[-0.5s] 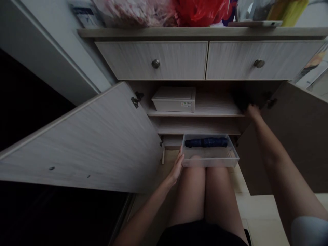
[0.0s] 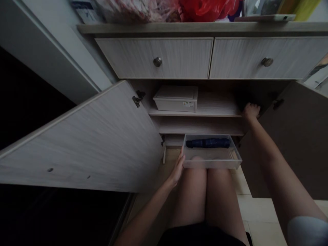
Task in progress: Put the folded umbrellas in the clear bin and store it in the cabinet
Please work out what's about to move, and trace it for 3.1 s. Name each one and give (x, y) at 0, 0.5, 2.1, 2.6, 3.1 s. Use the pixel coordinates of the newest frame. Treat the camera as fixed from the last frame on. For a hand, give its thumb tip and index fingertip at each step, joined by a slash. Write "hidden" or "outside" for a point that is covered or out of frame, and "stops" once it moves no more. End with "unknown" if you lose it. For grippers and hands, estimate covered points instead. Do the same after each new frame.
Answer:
dark blue patterned folded umbrella: (244, 104) (232, 103) (212, 150) stops
black patterned folded umbrella: (255, 104) (255, 104) (251, 100) (250, 103) (234, 111)
right hand: (241, 111)/(249, 106) (237, 113)/(239, 112) (251, 109)/(256, 105) (247, 112)/(256, 106) (246, 116)/(246, 117)

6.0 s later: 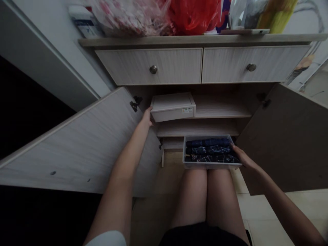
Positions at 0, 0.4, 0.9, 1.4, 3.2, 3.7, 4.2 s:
clear plastic bin: (211, 152) (212, 152) (232, 143) (234, 130) (230, 126) hidden hidden
white plastic drawer case: (173, 107) (175, 108) (169, 116) (176, 126) (204, 124) (202, 110) (201, 109)
left hand: (153, 104)/(154, 112) (154, 108)/(158, 111) (144, 118)/(149, 121) (148, 128)/(155, 129) (179, 128)/(183, 129) (188, 119)/(185, 115) (188, 115)/(183, 116)
right hand: (232, 145)/(225, 145) (231, 146)/(225, 147) (255, 142)/(250, 139) (259, 129)/(255, 130) unknown

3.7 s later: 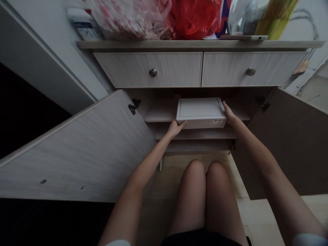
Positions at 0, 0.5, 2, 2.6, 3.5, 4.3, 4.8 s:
white plastic drawer case: (201, 113) (201, 112) (198, 103) stops
light wood cabinet door: (97, 153) (97, 153) (97, 153) (97, 153) (97, 153) (126, 149) (143, 146)
light wood cabinet door: (289, 143) (289, 143) (289, 143) (289, 143) (289, 143) (289, 143) (264, 141)
left hand: (187, 122)/(184, 118) (188, 118)/(182, 119) (194, 113)/(187, 103) (192, 109)/(187, 99) (160, 134)/(160, 135) unknown

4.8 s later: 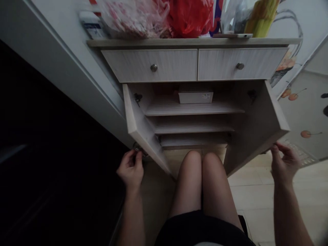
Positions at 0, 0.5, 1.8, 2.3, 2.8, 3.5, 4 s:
light wood cabinet door: (145, 135) (162, 118) (166, 114) stops
light wood cabinet door: (255, 131) (235, 115) (228, 112) stops
left hand: (140, 152)/(136, 151) (180, 127)/(178, 127) (193, 107)/(192, 107) (193, 105)/(192, 106) (188, 107)/(185, 102) (175, 115)/(178, 108) (193, 106)/(192, 103)
right hand: (272, 146)/(273, 145) (225, 126)/(226, 126) (202, 100)/(203, 104) (201, 100)/(202, 102) (206, 103)/(210, 95) (222, 118)/(220, 105) (199, 103)/(200, 102)

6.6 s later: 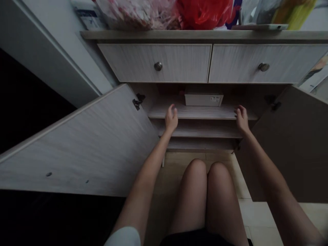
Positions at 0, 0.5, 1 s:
left hand: (176, 107)/(174, 105) (186, 92)/(186, 91) (178, 96)/(179, 100)
right hand: (238, 108)/(237, 106) (222, 93)/(219, 95) (220, 98)/(215, 101)

